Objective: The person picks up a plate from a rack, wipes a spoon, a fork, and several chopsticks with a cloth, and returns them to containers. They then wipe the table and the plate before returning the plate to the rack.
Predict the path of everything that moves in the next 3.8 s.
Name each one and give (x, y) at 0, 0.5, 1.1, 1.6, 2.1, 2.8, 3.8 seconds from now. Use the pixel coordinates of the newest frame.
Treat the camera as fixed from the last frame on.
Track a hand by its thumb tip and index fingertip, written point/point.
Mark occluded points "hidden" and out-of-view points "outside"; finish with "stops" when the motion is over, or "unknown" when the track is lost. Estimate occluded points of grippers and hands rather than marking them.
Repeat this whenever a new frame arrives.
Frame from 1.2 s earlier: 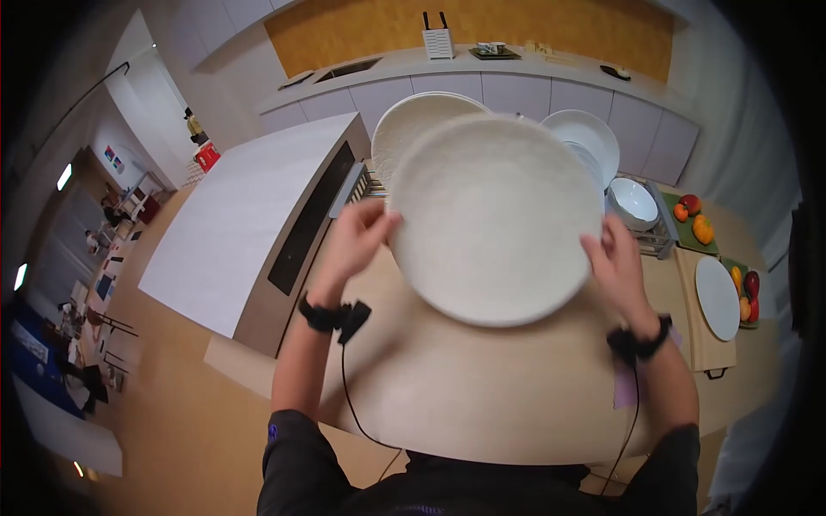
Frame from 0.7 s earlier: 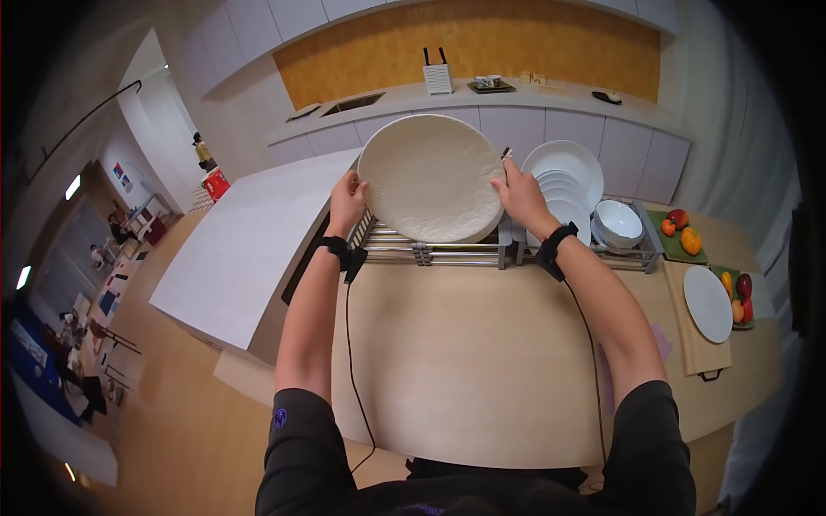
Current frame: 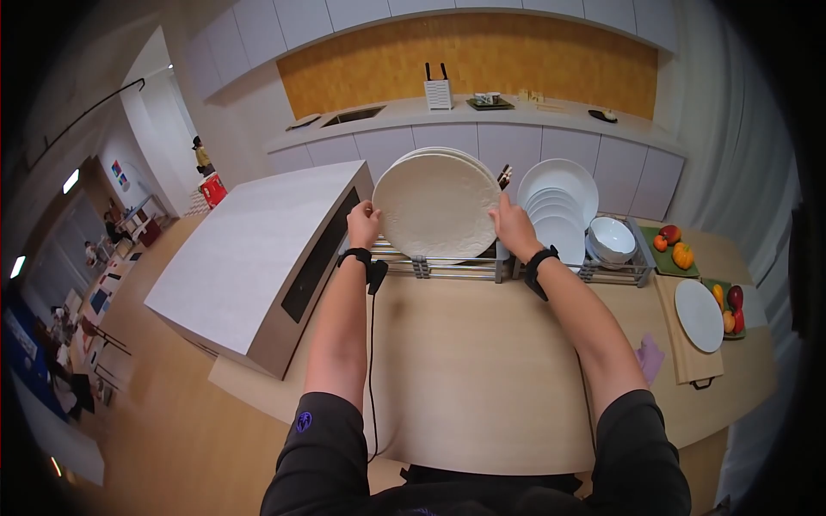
purple cloth: (649, 357) (649, 357) (649, 357) (632, 354) (591, 358) (561, 350) (579, 376)
left hand: (379, 212)/(375, 210) (384, 207)/(379, 207) (379, 208)/(361, 202) (461, 353)/(464, 353) (547, 404)/(560, 370) (514, 404)/(533, 350) (506, 349)/(524, 305)
right hand: (492, 211)/(502, 208) (496, 213)/(506, 208) (501, 223)/(517, 223) (629, 393)/(635, 370) (613, 370)/(620, 343) (613, 355)/(615, 352) (601, 408)/(599, 375)

